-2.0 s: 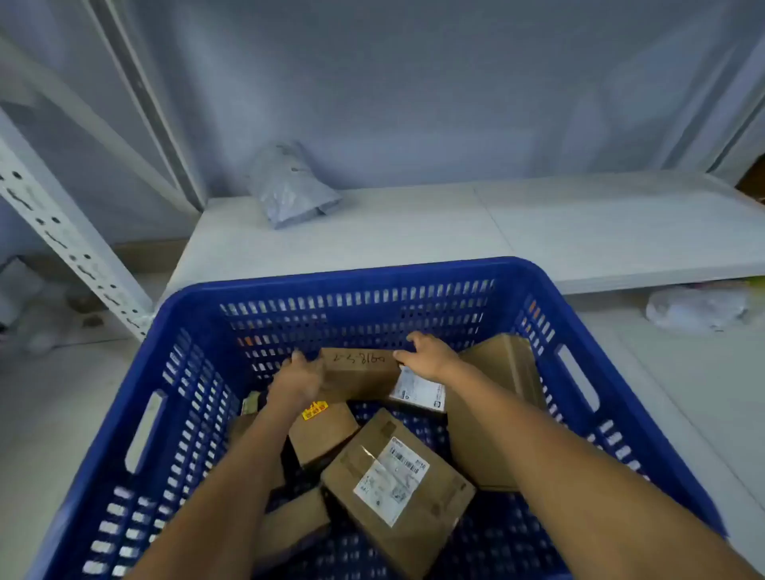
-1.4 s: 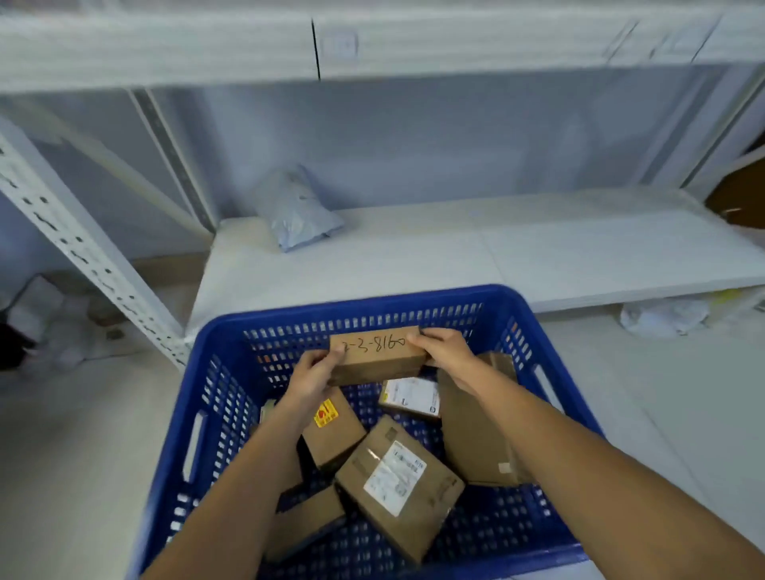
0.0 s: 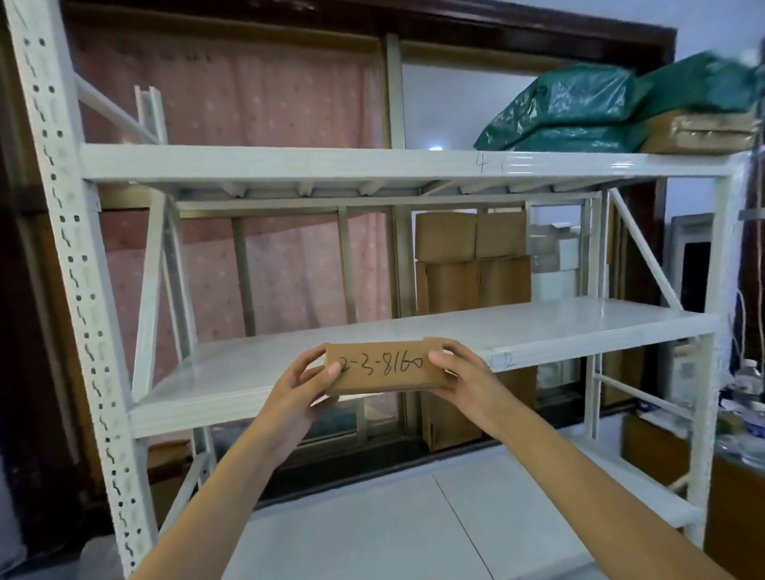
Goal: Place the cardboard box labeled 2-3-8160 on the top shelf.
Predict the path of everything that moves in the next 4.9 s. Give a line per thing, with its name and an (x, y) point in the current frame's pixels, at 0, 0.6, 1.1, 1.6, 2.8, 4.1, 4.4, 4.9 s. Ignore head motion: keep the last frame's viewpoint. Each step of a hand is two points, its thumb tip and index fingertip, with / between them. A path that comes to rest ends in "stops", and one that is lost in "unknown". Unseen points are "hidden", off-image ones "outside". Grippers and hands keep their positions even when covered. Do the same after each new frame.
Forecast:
cardboard box labeled 2-3-8160: (382, 367) (504, 205) (527, 106) (500, 134) (498, 139) (513, 146) hidden hidden
left hand: (339, 369)/(337, 349) (460, 203)/(440, 188) (490, 101)/(481, 90) (462, 129)/(461, 134) (462, 138)/(455, 142) (413, 258)/(405, 249) (357, 351)/(352, 339) (345, 542)/(343, 537)
right hand: (429, 355)/(420, 345) (517, 200)/(501, 199) (537, 92)/(533, 90) (502, 121)/(504, 120) (494, 130)/(495, 121) (463, 268)/(458, 252) (403, 362)/(406, 337) (414, 552)/(411, 538)

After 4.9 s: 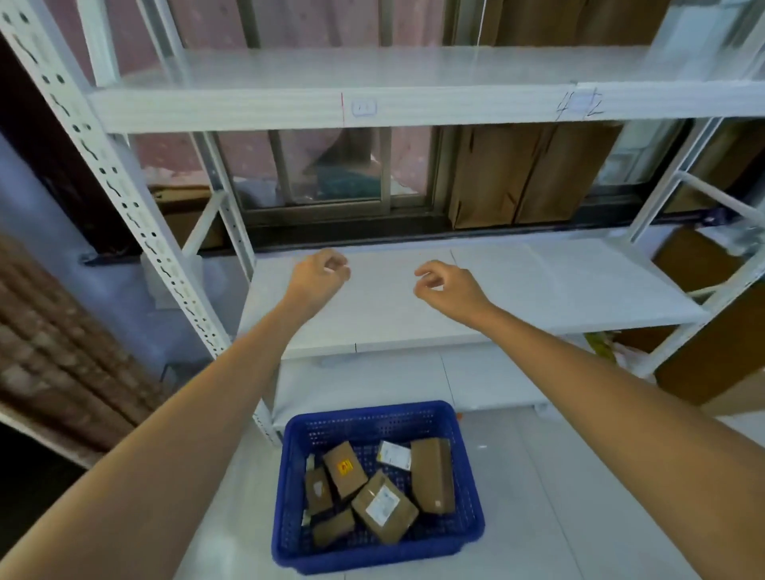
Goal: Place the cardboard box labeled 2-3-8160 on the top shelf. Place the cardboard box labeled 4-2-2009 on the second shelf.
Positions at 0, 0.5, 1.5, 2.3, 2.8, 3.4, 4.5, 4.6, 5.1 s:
cardboard box labeled 4-2-2009: (394, 456) (394, 456) (389, 461) (384, 462) (386, 442) (441, 236) outside outside (470, 88)
left hand: (347, 270)/(347, 267) (360, 409)/(361, 408) (380, 456)/(373, 444) (371, 443)/(368, 437) (368, 426)/(369, 417) (372, 231)/(375, 223) outside outside (387, 122)/(394, 95)
right hand: (415, 289)/(415, 279) (415, 410)/(414, 401) (396, 472)/(398, 447) (390, 454)/(388, 440) (404, 431)/(403, 414) (477, 229)/(466, 213) outside outside (537, 140)/(542, 108)

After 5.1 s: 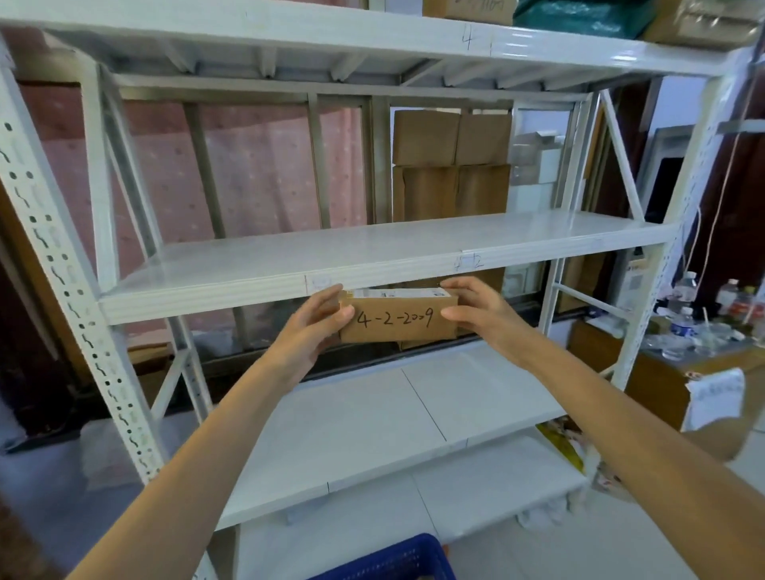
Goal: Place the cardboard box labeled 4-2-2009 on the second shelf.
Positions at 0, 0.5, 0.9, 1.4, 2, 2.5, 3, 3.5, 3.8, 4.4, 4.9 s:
cardboard box labeled 4-2-2009: (398, 316) (519, 341) (561, 350) (511, 357) (472, 396) (464, 415) (453, 421) (375, 444) (319, 446) (327, 453) (327, 458)
left hand: (351, 312)/(350, 289) (493, 349)/(473, 324) (551, 359)/(518, 335) (502, 364)/(477, 346) (465, 409)/(446, 388) (451, 432)/(437, 409) (444, 438)/(431, 417) (368, 466)/(347, 440) (301, 470)/(293, 439) (310, 476)/(303, 446) (308, 482)/(296, 447)
right hand: (440, 311)/(439, 288) (564, 346)/(548, 319) (598, 351)/(580, 330) (541, 358)/(527, 340) (498, 399)/(486, 383) (489, 420)/(479, 402) (477, 424)/(468, 405) (401, 443)/(390, 422) (343, 448)/(336, 426) (351, 460)/(344, 437) (350, 468)/(344, 432)

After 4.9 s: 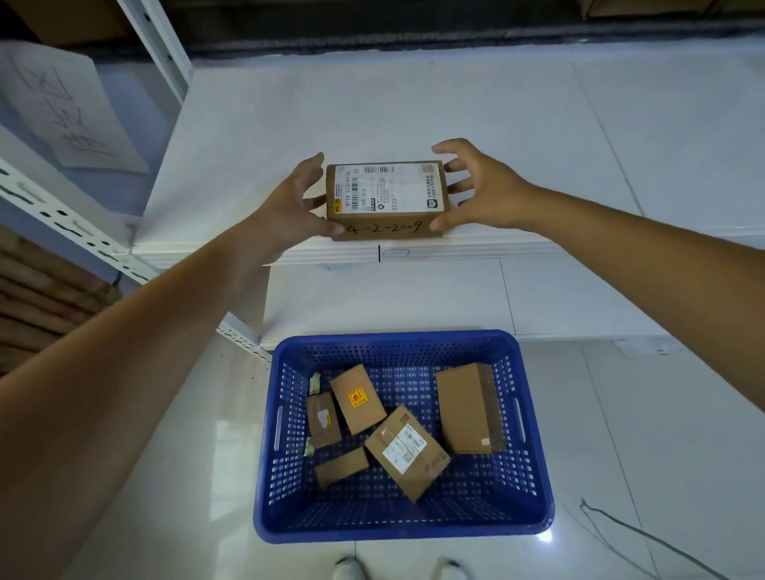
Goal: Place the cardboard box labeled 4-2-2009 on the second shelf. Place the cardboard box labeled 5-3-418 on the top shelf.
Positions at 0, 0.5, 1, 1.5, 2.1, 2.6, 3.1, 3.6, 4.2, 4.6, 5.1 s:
cardboard box labeled 4-2-2009: (386, 200) (378, 214) stops
cube-like cardboard box labeled 5-3-418: (357, 399) (357, 399) (357, 399) (357, 399) (361, 405) (390, 410) (450, 491) hidden hidden hidden hidden
left hand: (341, 235)/(324, 160) (293, 321)/(282, 283) (361, 430)/(357, 424) (353, 419)/(345, 413) (355, 405)/(350, 399) (372, 398)/(372, 387) (388, 492)/(381, 437) unknown
right hand: (431, 231)/(432, 153) (484, 300)/(503, 251) (452, 423)/(464, 398) (378, 407)/(391, 385) (369, 399)/(377, 398) (388, 402)/(395, 395) (545, 518)/(492, 450) unknown

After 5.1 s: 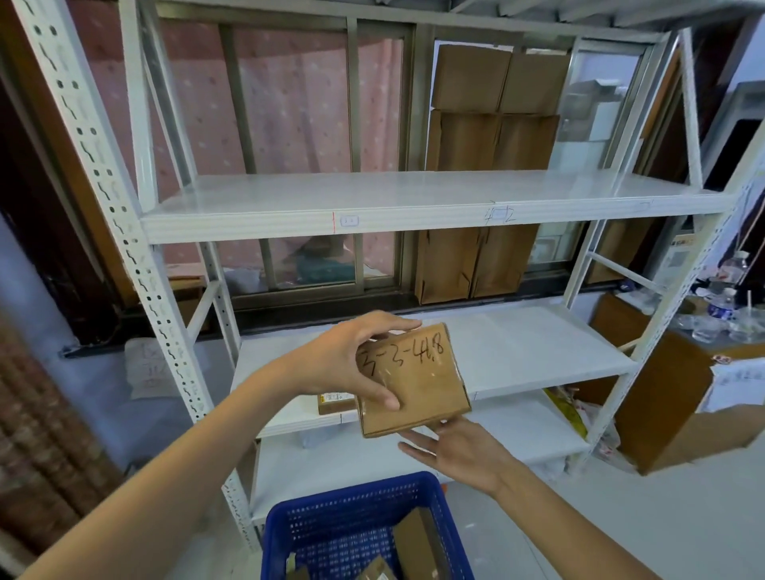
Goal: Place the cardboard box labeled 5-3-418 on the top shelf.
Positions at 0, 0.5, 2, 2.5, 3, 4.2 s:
cube-like cardboard box labeled 5-3-418: (412, 379) (415, 368) (640, 277) (617, 175) (523, 160) (501, 173)
left hand: (404, 402)/(422, 324) (404, 380)/(392, 306) (602, 231)/(611, 261) (594, 140)/(605, 163) (500, 133)/(510, 145) (475, 143)/(474, 162)
right hand: (427, 420)/(408, 396) (436, 357)/(403, 357) (669, 246)/(629, 266) (641, 146)/(607, 175) (539, 136)/(520, 160) (512, 147)/(501, 168)

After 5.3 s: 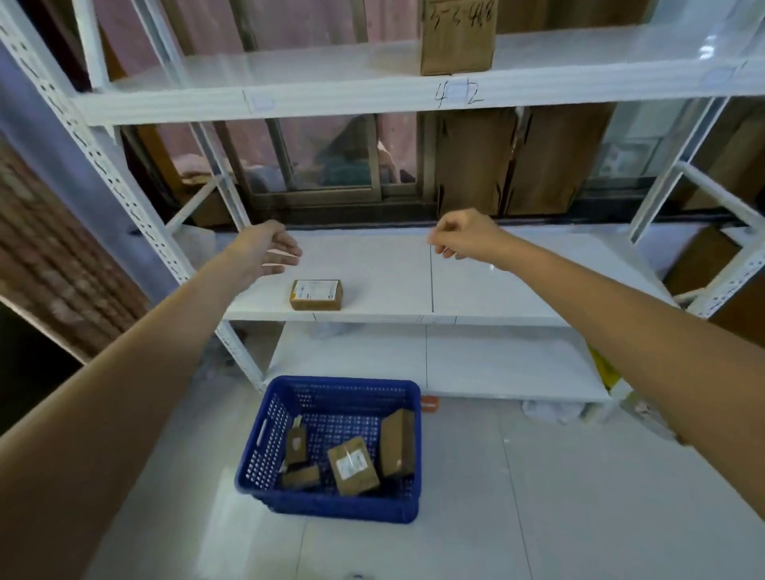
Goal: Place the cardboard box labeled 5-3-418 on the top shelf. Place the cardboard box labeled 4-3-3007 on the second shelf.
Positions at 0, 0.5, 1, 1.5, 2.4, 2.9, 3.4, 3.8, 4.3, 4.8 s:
cardboard box labeled 4-3-3007: (300, 477) (300, 477) (300, 477) (300, 477) (300, 430) (271, 359) (202, 211) (191, 156) (173, 173) (154, 159)
left hand: (281, 227)/(295, 247) (238, 333)/(242, 340) (273, 385)/(275, 392) (303, 454)/(300, 461) (302, 422)/(303, 421) (274, 352)/(284, 347) (234, 207)/(232, 204) (198, 167)/(207, 166) (203, 199)/(205, 170) (198, 199)/(188, 143)
right hand: (426, 238)/(431, 242) (318, 334)/(318, 335) (330, 385)/(332, 382) (316, 440)/(320, 433) (314, 423)/(327, 416) (296, 355)/(299, 353) (235, 215)/(271, 203) (229, 146)/(250, 159) (233, 158)/(263, 158) (237, 158)/(250, 158)

